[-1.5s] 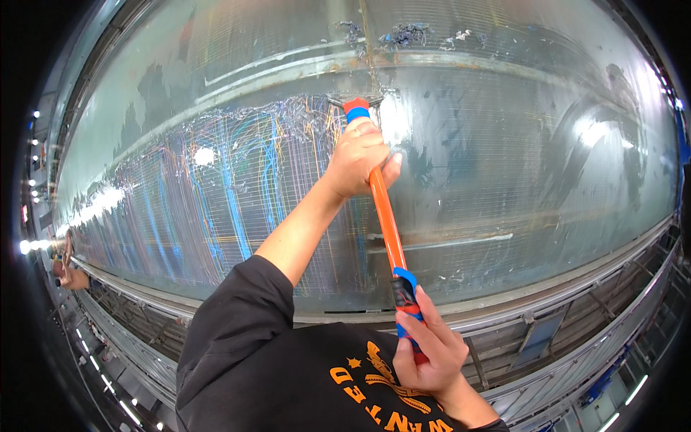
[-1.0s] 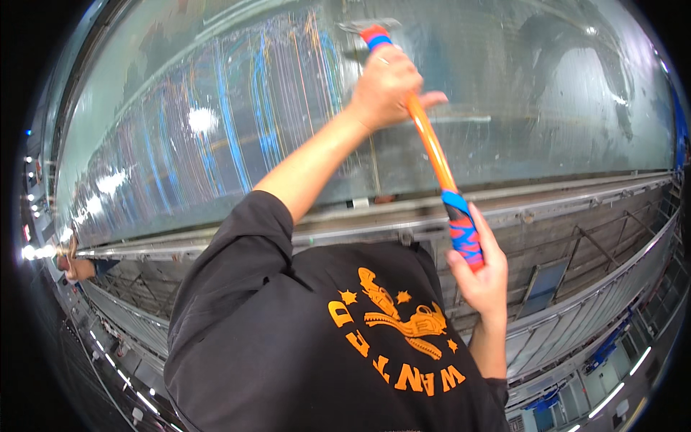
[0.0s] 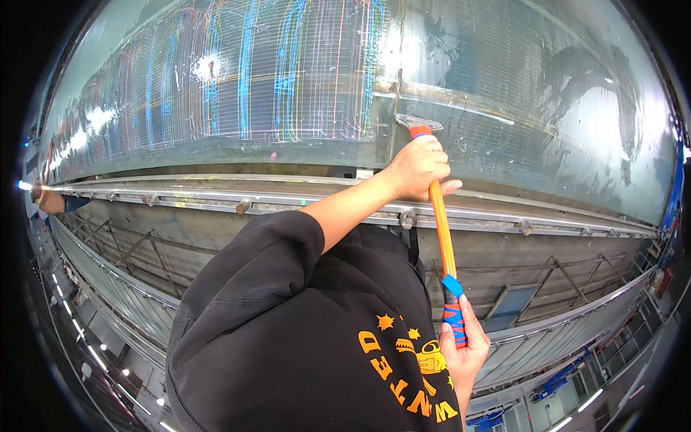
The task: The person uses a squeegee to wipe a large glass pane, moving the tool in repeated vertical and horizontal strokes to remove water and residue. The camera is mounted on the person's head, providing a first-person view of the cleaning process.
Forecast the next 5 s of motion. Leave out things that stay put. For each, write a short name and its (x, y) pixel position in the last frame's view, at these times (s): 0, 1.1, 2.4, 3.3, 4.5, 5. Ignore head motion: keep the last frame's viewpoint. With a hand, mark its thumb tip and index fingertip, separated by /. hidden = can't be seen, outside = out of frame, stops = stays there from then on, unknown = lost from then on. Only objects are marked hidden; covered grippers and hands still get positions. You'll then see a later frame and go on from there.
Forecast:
orange long-handled scraper squeegee: (443, 229) (472, 59) (479, 61) (475, 19) (463, 36) (462, 29)
left hand: (456, 188)/(432, 177) (466, 23)/(450, 25) (474, 29)/(458, 33) outside (463, 3)/(450, 7) outside/(448, 2)
right hand: (446, 327)/(464, 297) (502, 140)/(513, 105) (521, 131)/(524, 102) (507, 65)/(508, 44) (485, 103)/(494, 73) (485, 94)/(492, 62)

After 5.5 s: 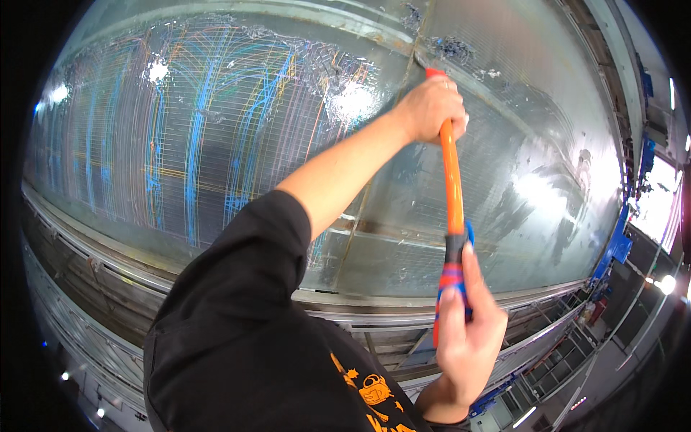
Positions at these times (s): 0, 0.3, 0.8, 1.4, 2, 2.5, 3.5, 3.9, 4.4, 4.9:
orange long-handled scraper squeegee: (453, 186) (453, 202) (399, 189) (397, 176) (402, 149) (378, 194) (410, 137) (422, 234) (385, 351) (347, 360)
left hand: (462, 118)/(444, 120) (451, 138)/(442, 137) (413, 115)/(393, 117) (413, 108)/(391, 108) (424, 84)/(400, 80) (402, 129)/(378, 125) (425, 67)/(404, 63) (434, 181)/(428, 172) (378, 322)/(385, 315) (338, 330)/(333, 315)
right hand: (451, 288)/(469, 243) (447, 300)/(466, 258) (395, 302)/(416, 255) (389, 299)/(410, 248) (392, 259)/(412, 208) (366, 311)/(387, 264) (410, 223)/(423, 175) (405, 331)/(427, 292) (394, 406)/(404, 380) (372, 412)/(382, 397)

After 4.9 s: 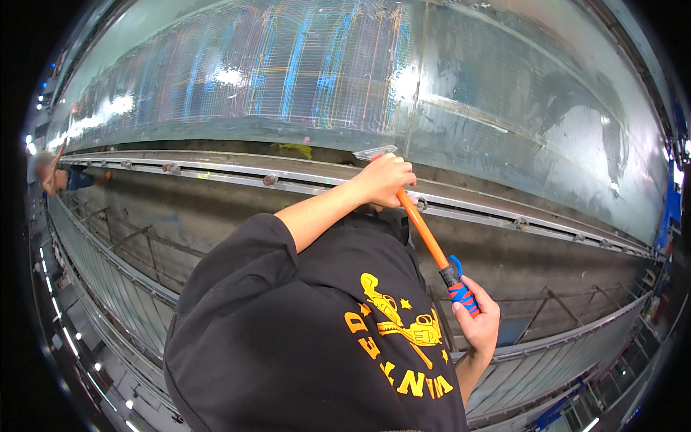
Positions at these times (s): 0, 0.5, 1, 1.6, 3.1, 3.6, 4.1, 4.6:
orange long-handled scraper squeegee: (422, 230) (413, 231) (398, 226) (401, 125) (395, 158) (420, 42) (385, 176) (366, 235)
left hand: (412, 206)/(407, 187) (416, 207)/(403, 191) (401, 186)/(382, 179) (407, 102)/(390, 95) (407, 131)/(386, 121) (423, 35)/(409, 29) (387, 150)/(385, 131) (382, 197)/(367, 188)
right hand: (453, 308)/(464, 281) (424, 313)/(441, 294) (403, 296)/(419, 281) (402, 188)/(418, 167) (391, 225)/(406, 212) (430, 69)/(440, 61) (382, 256)/(397, 245) (358, 307)/(373, 297)

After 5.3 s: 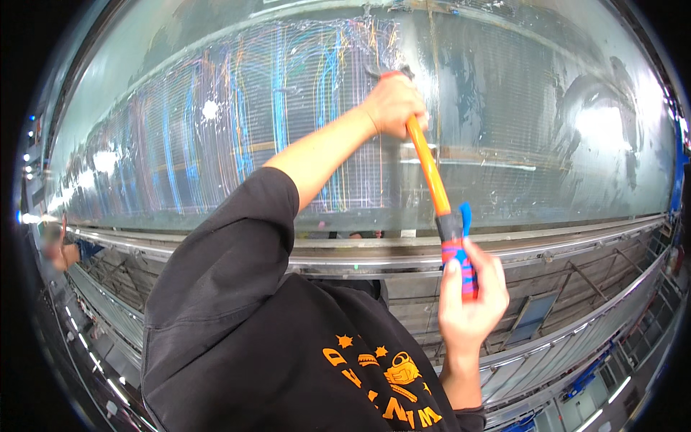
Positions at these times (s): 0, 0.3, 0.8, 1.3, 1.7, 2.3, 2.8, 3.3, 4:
orange long-handled scraper squeegee: (431, 175) (429, 81) (409, 299) (413, 306) (439, 204) (429, 212) (418, 297) (439, 247) (416, 159)
left hand: (420, 117)/(405, 115) (411, 45)/(395, 40) (413, 248)/(394, 243) (420, 257)/(404, 254) (433, 147)/(417, 144) (426, 156)/(406, 152) (425, 247)/(411, 243) (439, 194)/(423, 190) (410, 104)/(390, 99)
right hand: (452, 261)/(466, 238) (454, 146)/(469, 133) (415, 370)/(430, 355) (412, 376)/(425, 366) (453, 293)/(468, 273) (444, 302)/(457, 285) (416, 365)/(428, 356) (447, 333)/(460, 318) (430, 265)/(455, 228)

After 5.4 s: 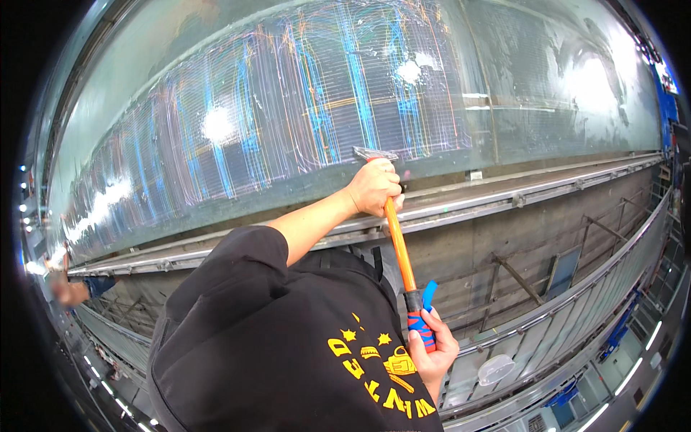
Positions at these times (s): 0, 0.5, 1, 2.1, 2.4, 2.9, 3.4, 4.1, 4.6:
orange long-handled scraper squeegee: (401, 251) (395, 139) (385, 60) (401, 166) (393, 48) (397, 189) (401, 253) (408, 70) (389, 142)
left hand: (400, 199)/(386, 197) (383, 96)/(371, 93) (366, 31)/(353, 27) (398, 124)/(382, 121) (381, 21)/(368, 21) (401, 141)/(382, 136) (405, 209)/(390, 206) (393, 45)/(379, 44) (386, 101)/(368, 89)
right hand: (411, 332)/(424, 312) (418, 220)/(428, 192) (412, 119)/(419, 95) (411, 252)/(425, 230) (414, 76)/(422, 68) (402, 278)/(418, 249) (403, 332)/(417, 315) (436, 103)/(439, 94) (406, 214)/(419, 188)

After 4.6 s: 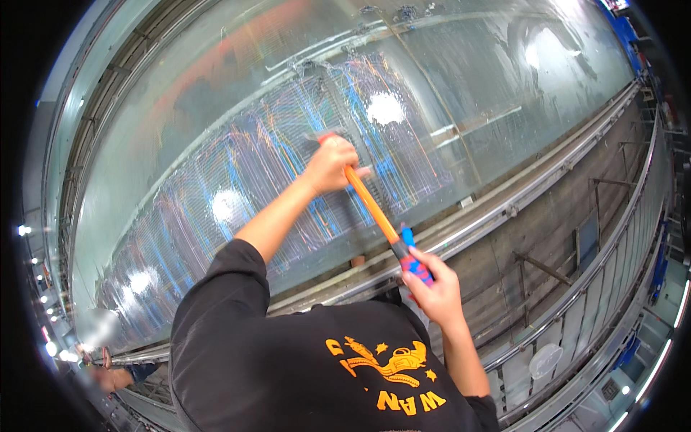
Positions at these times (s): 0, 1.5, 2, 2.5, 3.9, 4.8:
orange long-handled scraper squeegee: (377, 214) (359, 99) (417, 279) (424, 284) (430, 302) (393, 122)
left hand: (365, 173)/(347, 167) (337, 76)/(326, 79) (407, 235)/(392, 237) (417, 242)/(404, 246) (425, 263)/(410, 266) (372, 103)/(360, 104)
right hand: (405, 274)/(411, 249) (381, 118)/(383, 112) (444, 339)/(450, 320) (450, 353)/(458, 335) (455, 362)/(461, 347) (433, 149)/(433, 144)

